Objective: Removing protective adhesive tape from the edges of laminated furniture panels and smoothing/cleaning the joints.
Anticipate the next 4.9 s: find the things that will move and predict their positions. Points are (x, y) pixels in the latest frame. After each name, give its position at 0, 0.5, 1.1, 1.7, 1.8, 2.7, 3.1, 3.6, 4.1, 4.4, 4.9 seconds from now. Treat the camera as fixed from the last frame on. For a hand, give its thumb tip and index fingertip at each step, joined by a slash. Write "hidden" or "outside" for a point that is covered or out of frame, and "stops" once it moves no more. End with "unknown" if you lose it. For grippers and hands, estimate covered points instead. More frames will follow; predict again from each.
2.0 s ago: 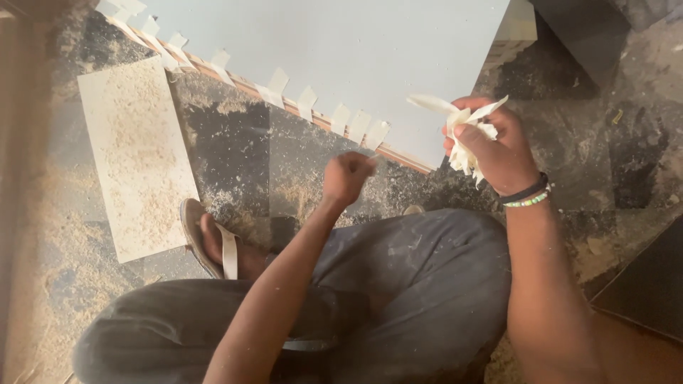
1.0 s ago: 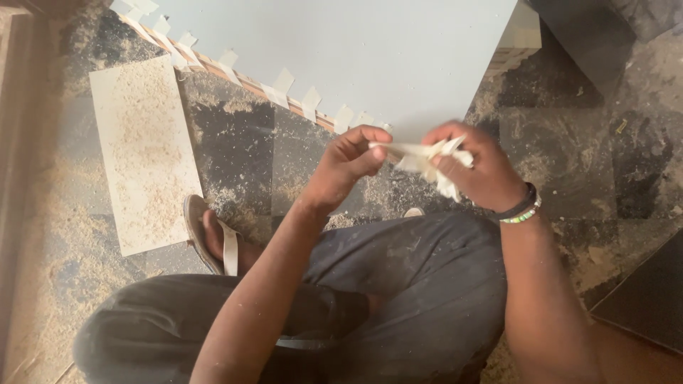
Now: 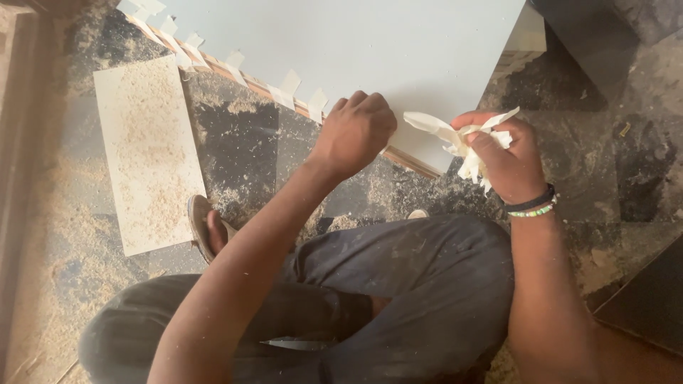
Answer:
crumpled wad of masking tape: (475, 146) (476, 149) (423, 207) (440, 172) (441, 172) (442, 173) (406, 181) (378, 215) (366, 198) (371, 210) (363, 198)
strip of masking tape: (370, 128) (370, 128) (370, 128) hidden hidden (355, 162) (360, 153) (367, 146) (379, 155) hidden hidden
left hand: (388, 124)/(382, 130) (356, 183)/(357, 185) (408, 198)/(416, 195) (372, 137)/(368, 114) (370, 135)/(368, 117) (342, 174)/(339, 179) (356, 161)/(356, 161) (361, 180)/(360, 178) (375, 175)/(376, 177) (373, 189)/(365, 196) (353, 122)/(348, 83)
right hand: (473, 138)/(459, 130) (472, 139)/(459, 132) (422, 204)/(399, 155) (440, 168)/(424, 154) (440, 168)/(425, 154) (443, 166)/(428, 154) (409, 172)/(397, 159) (388, 211)/(361, 158) (386, 187)/(374, 160) (384, 210)/(385, 192) (355, 208)/(364, 186)

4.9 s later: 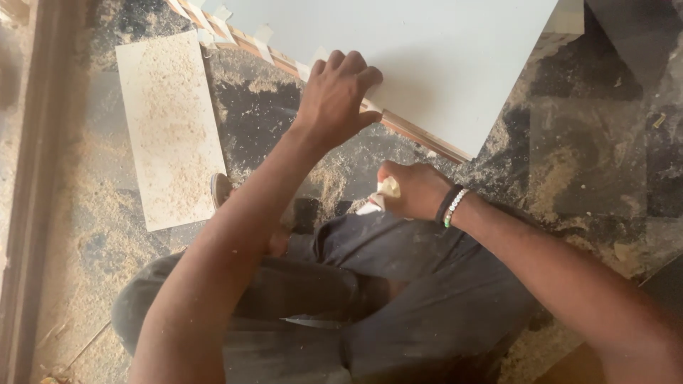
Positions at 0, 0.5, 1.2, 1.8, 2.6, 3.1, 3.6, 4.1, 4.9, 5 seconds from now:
crumpled wad of masking tape: (384, 192) (382, 194) (389, 174) (367, 165) (337, 206) (357, 163) (319, 166) (306, 168) (285, 117) (291, 110)
large pale grey laminated panel: (395, 39) (395, 39) (395, 39) (395, 39) (395, 39) (395, 39) (395, 39) (395, 39) (370, 26) (368, 27)
strip of masking tape: hidden hidden (368, 142) (351, 153) hidden hidden hidden hidden hidden hidden
left hand: (379, 113)/(377, 73) (382, 106)/(376, 96) (347, 155)/(350, 154) (358, 188)/(359, 155) (370, 179)/(372, 160) (344, 131)/(376, 133) (319, 119)/(338, 103) (317, 126)/(333, 111) (259, 50)/(277, 81) (274, 47)/(285, 76)
right hand: (376, 201)/(385, 179) (388, 200)/(382, 181) (388, 179)/(388, 122) (368, 153)/(366, 145) (335, 197)/(349, 207) (341, 168)/(337, 137) (335, 192)/(323, 143) (332, 174)/(326, 157) (348, 128)/(364, 77) (349, 133)/(360, 87)

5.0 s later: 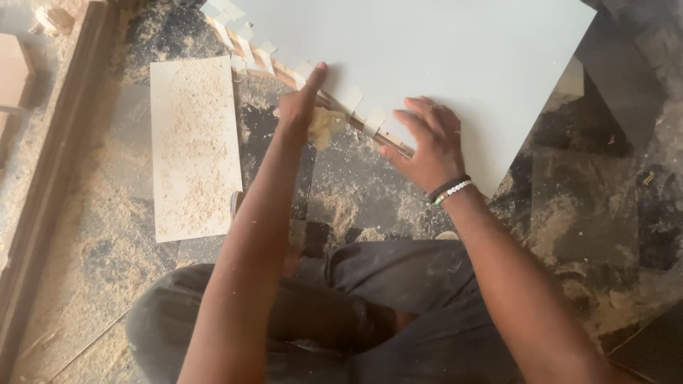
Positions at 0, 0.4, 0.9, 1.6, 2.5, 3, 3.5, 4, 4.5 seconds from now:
crumpled wad of masking tape: (326, 126) (346, 148) (331, 188) (352, 205) (381, 198) (338, 209) (297, 220) (314, 213) (334, 205)
large pale grey laminated panel: (414, 60) (402, 49) (397, 41) (399, 61) stops
strip of masking tape: (374, 122) (374, 122) (393, 121) (422, 119) (410, 143) hidden hidden hidden hidden
strip of masking tape: (349, 102) (349, 102) (349, 102) (349, 102) (349, 102) (349, 102) (349, 102) (376, 112) (377, 123)
left hand: (322, 69)/(323, 96) (342, 93)/(338, 112) (332, 137)/(331, 151) (368, 162)/(359, 169) (400, 157)/(392, 170) (375, 131)/(362, 132) (310, 167)/(306, 162) (310, 172)/(319, 136) (359, 158)/(354, 162)
right hand: (384, 149)/(399, 110) (430, 130)/(438, 106) (396, 129)/(411, 101) (425, 110)/(428, 104) (415, 178)/(427, 188) (416, 106)/(416, 105) (386, 95)/(381, 90) (387, 99)/(385, 91) (400, 110)/(402, 113)

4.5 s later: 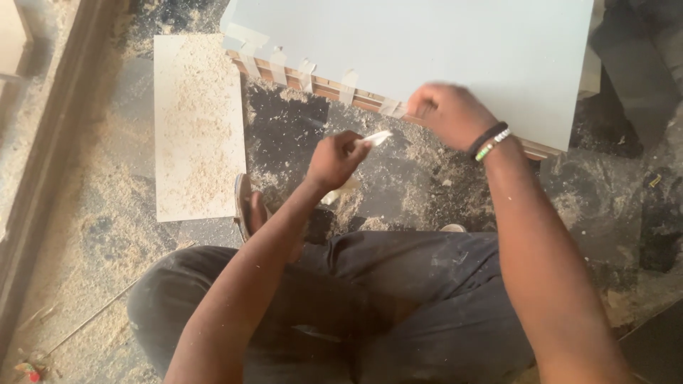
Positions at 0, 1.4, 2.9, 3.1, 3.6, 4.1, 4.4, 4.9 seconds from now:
crumpled wad of masking tape: (339, 192) (381, 164) (380, 165) (373, 171) (375, 151) (366, 152) (338, 154) (336, 150)
strip of masking tape: (395, 108) (383, 104) (384, 111) (381, 120) hidden hidden hidden hidden
left hand: (368, 145)/(362, 149) (378, 119)/(391, 124) (384, 115)/(390, 134) (378, 128)/(381, 135) (370, 119)/(368, 111) (368, 122)/(376, 114) (333, 132)/(344, 135) (337, 124)/(336, 142)
right hand: (416, 96)/(417, 100) (401, 122)/(407, 117) (388, 131)/(394, 134) (384, 157)/(389, 151) (355, 159)/(358, 114) (378, 113)/(374, 102) (341, 140)/(339, 139) (368, 69)/(372, 71)

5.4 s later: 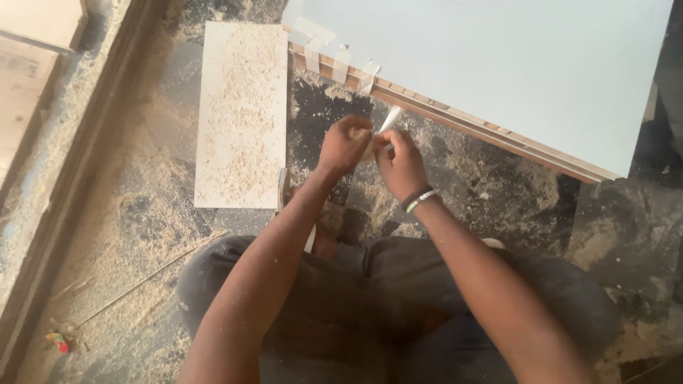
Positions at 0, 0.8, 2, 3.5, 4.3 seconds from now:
crumpled wad of masking tape: (364, 144) (366, 151) hidden (338, 164) (305, 108)
large pale grey laminated panel: (486, 55) (486, 55) (486, 55) (486, 55) (477, 37)
strip of masking tape: (390, 119) (402, 126) hidden hidden hidden
strip of masking tape: (368, 77) (368, 77) (352, 72) (367, 137) hidden
left hand: (369, 133)/(370, 127) (372, 154)/(374, 136) (327, 105)/(322, 123) (360, 150)/(354, 113) (291, 66)/(288, 74)
right hand: (375, 145)/(376, 145) (404, 134)/(399, 139) (361, 71)/(366, 54) (379, 160)/(381, 159) (440, 99)/(416, 110)

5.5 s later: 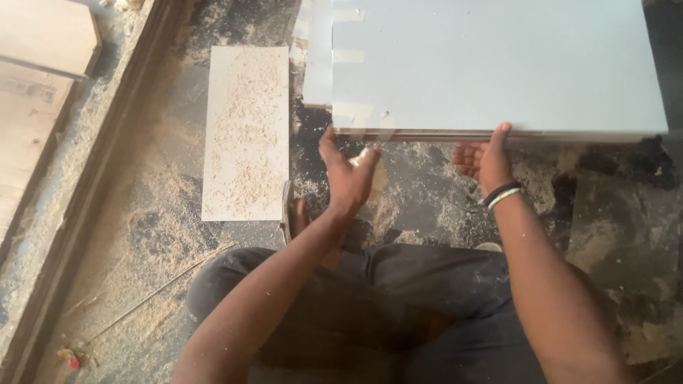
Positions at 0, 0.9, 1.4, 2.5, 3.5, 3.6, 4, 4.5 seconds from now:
crumpled wad of masking tape: (370, 169) (357, 171) (326, 179) (345, 203) (323, 182) stops
large pale grey laminated panel: (491, 55) (492, 33) stops
strip of masking tape: (387, 125) (401, 126) (414, 133) (382, 185) hidden hidden hidden hidden
left hand: (373, 151)/(332, 129) (355, 147)/(346, 142) (351, 159)/(345, 146) (386, 192)/(387, 179) (361, 159)/(341, 166) (361, 158)/(341, 166) (361, 158)/(346, 157) (360, 164)/(345, 153)
right hand: (509, 123)/(460, 148) (398, 129)/(396, 121) (407, 128)/(414, 129) (386, 155)/(377, 171) (385, 120)/(392, 113) (388, 119)/(393, 107) (394, 115)/(397, 113) (381, 99)/(385, 98)

